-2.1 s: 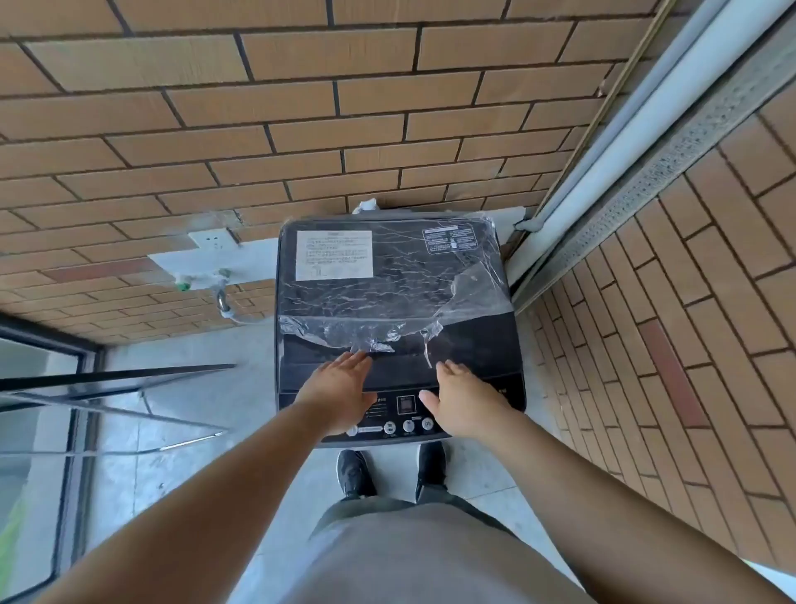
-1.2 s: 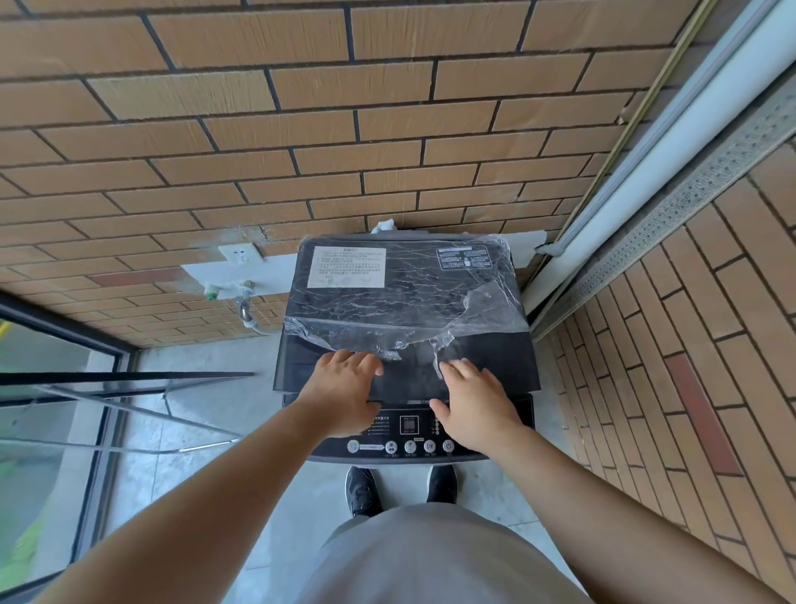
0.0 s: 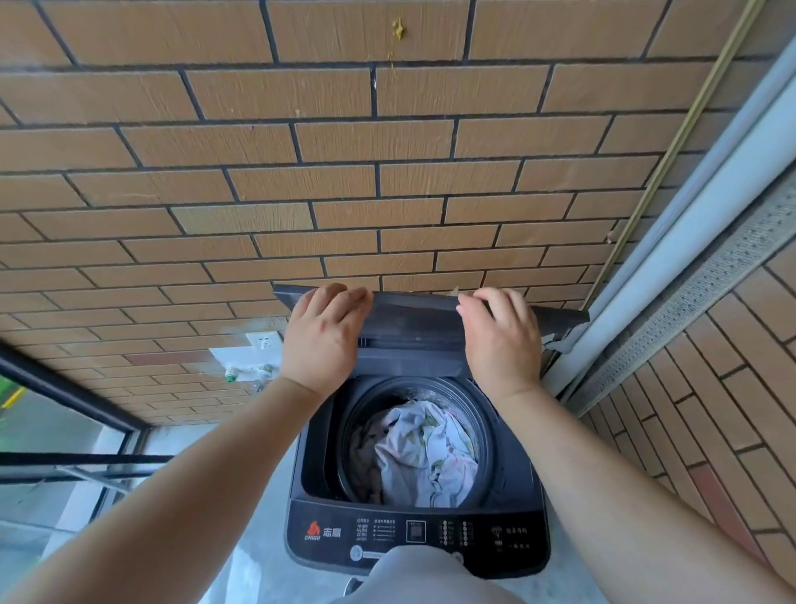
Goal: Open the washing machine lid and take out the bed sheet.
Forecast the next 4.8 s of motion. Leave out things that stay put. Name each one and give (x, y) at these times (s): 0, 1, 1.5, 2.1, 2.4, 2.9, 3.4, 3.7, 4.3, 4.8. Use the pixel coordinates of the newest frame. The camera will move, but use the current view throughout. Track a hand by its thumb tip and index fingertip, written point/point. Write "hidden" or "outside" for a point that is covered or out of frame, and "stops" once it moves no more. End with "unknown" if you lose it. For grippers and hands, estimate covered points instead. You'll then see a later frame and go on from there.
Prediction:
left hand: (344, 313)/(364, 291) (370, 453)/(386, 439) (381, 481)/(372, 500) (376, 490)/(372, 499) stops
right hand: (475, 306)/(470, 299) (453, 452)/(444, 426) (442, 490)/(444, 498) (438, 495)/(426, 474) (423, 473)/(426, 467) (438, 455)/(441, 456) (437, 510)/(434, 507) (439, 511)/(441, 510) (430, 455)/(434, 459) (426, 456)/(442, 451)

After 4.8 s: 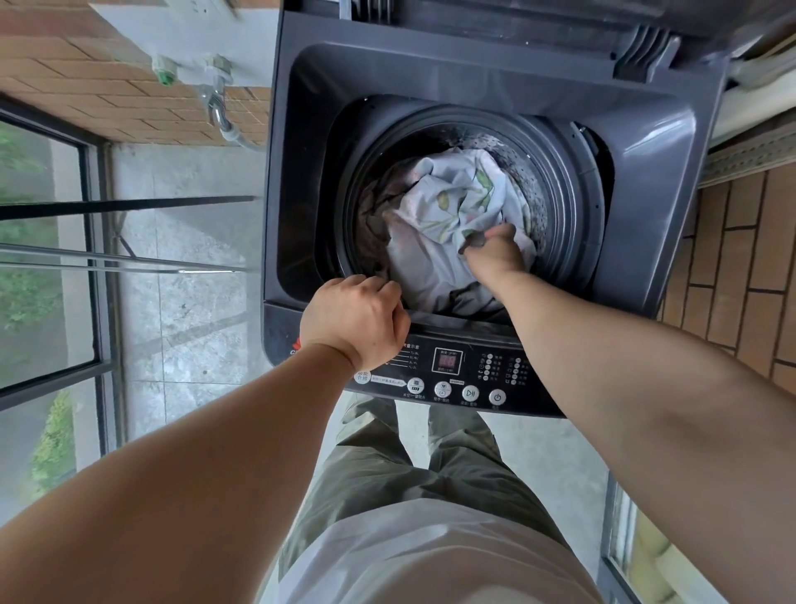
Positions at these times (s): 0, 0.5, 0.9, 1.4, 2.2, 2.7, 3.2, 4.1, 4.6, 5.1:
white floral bed sheet: (448, 230) (447, 229) (432, 225) (438, 202) (448, 228) (465, 258) (499, 295) (638, 199) (620, 270) (590, 201)
left hand: (392, 300)/(380, 315) (391, 300)/(379, 314) (395, 303)/(381, 314) (414, 252)/(409, 254) (388, 203)/(353, 224) (337, 139)/(348, 70) (463, 247)/(446, 256) unknown
right hand: (468, 243)/(491, 236) (481, 251)/(482, 243) (481, 156)/(467, 160) (505, 146)/(468, 141) (518, 175)/(496, 174) (651, 41)/(655, 87) outside (560, 202)/(566, 157) unknown

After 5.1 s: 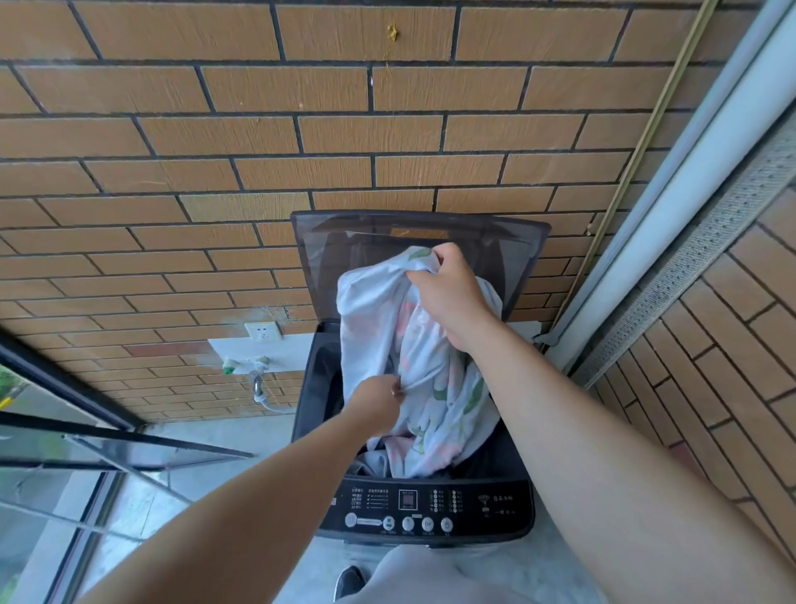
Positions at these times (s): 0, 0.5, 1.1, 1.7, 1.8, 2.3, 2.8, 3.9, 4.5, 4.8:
white floral bed sheet: (417, 361) (422, 363) (415, 333) (406, 357) (405, 349) (416, 379) (404, 379) (391, 378) (398, 369) (388, 389)
left hand: (399, 391)/(395, 395) (375, 264)/(387, 281) (394, 388)/(374, 360) (355, 261)/(366, 249) (365, 258)/(375, 248) (420, 354)/(406, 325) (343, 251)/(368, 232) (350, 254)/(363, 270) (362, 239)/(372, 281) (379, 293)/(370, 294)
right hand: (413, 267)/(421, 264) (409, 411)/(430, 348) (437, 253)/(440, 260) (403, 396)/(416, 344) (375, 415)/(391, 360) (430, 256)/(436, 293) (423, 329)/(444, 343) (420, 284)/(417, 288) (413, 268)/(427, 302) (390, 336)/(370, 324)

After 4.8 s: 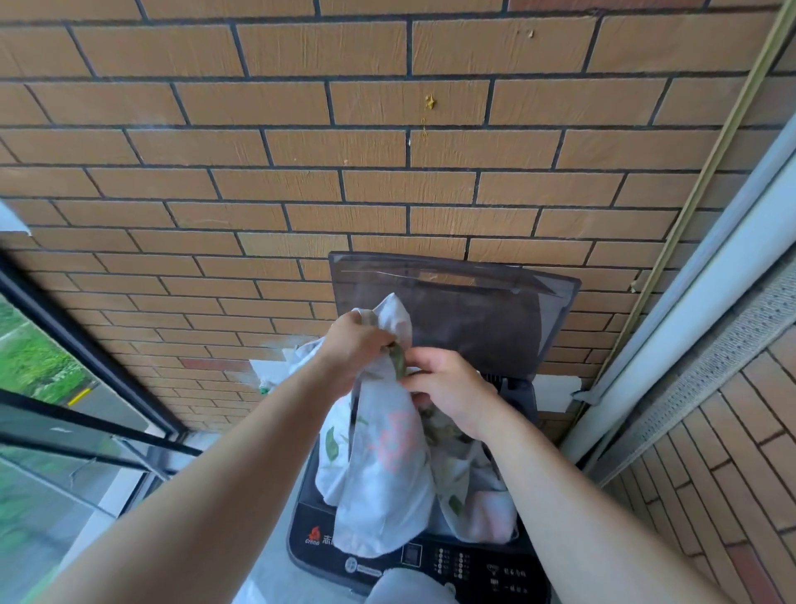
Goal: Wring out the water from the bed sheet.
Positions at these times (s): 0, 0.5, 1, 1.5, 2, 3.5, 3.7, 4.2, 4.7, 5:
white floral bed sheet: (392, 436) (373, 462) outside outside outside outside outside hidden outside outside
left hand: (394, 339)/(387, 338) (297, 398)/(320, 371) outside outside outside outside unknown
right hand: (399, 383)/(380, 369) (356, 451)/(359, 348) outside/(273, 572) outside outside outside outside outside outside outside

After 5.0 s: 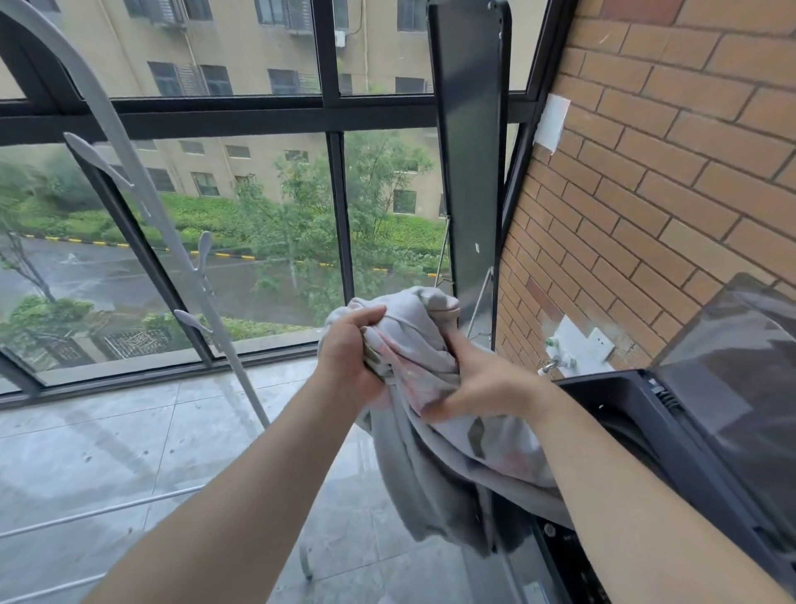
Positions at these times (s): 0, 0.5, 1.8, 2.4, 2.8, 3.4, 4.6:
white floral bed sheet: (423, 399) (406, 359) (476, 334) (495, 368) (445, 389) (423, 338) (408, 306)
left hand: (394, 313)/(410, 315) (374, 267)/(395, 263) (456, 273)/(473, 266) (474, 290)/(496, 312) (442, 358)/(451, 330) (391, 312)/(393, 281) (390, 271)/(385, 260)
right hand: (423, 417)/(420, 341) (493, 430)/(486, 412) (532, 395)/(536, 378) (575, 290)/(564, 285) (487, 377)/(494, 300) (545, 344)/(550, 338) (450, 423)/(447, 364)

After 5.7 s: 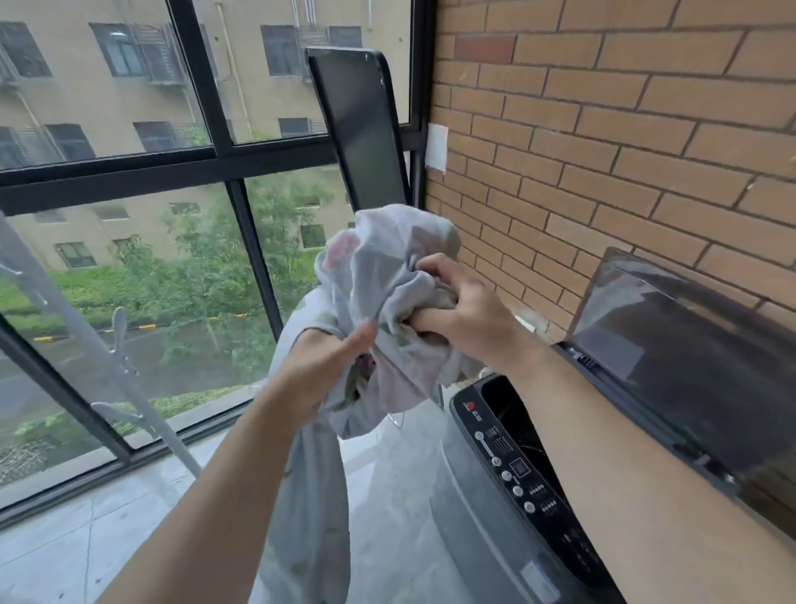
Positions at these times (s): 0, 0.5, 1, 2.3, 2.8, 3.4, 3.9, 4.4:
dark translucent washing machine lid: (696, 367) (696, 367) (696, 367) (663, 363) (630, 420) (637, 399) (637, 399) hidden
white floral bed sheet: (379, 318) (433, 275) (552, 267) (518, 275) (470, 291) (413, 310) (408, 214) (270, 91)
left hand: (384, 322)/(382, 322) (437, 311)/(419, 319) (591, 312)/(553, 307) (505, 281)/(492, 240) unknown
right hand: (406, 320)/(404, 276) (524, 210)/(490, 224) (636, 229)/(618, 219) (619, 361)/(626, 340) (543, 454)/(554, 442) (483, 374)/(473, 335) (429, 340)/(446, 154) (272, 209)/(314, 75)

